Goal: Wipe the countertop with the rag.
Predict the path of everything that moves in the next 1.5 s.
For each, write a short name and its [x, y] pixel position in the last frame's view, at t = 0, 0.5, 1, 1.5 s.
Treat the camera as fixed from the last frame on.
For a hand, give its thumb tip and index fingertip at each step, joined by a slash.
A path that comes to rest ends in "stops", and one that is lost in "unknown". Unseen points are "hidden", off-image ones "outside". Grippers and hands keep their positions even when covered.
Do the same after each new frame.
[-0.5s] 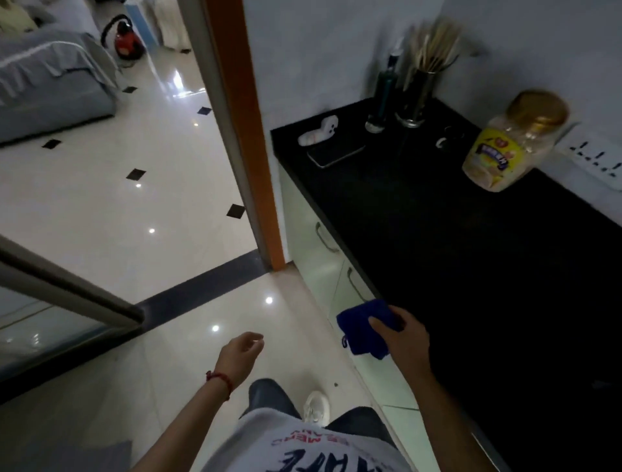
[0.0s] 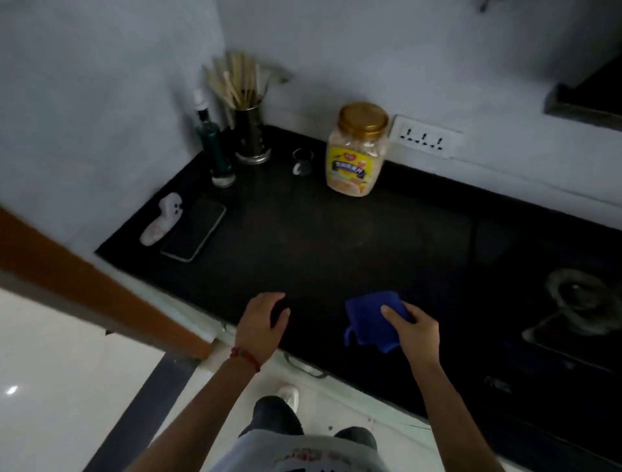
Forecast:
blue rag: [374, 319] [375, 266] [386, 200] [391, 204]
left hand: [286, 307]/[283, 291] [308, 273]/[301, 266] stops
right hand: [381, 308]/[391, 305] [387, 255]/[401, 261] [397, 192]/[405, 203] [400, 198]/[413, 206]

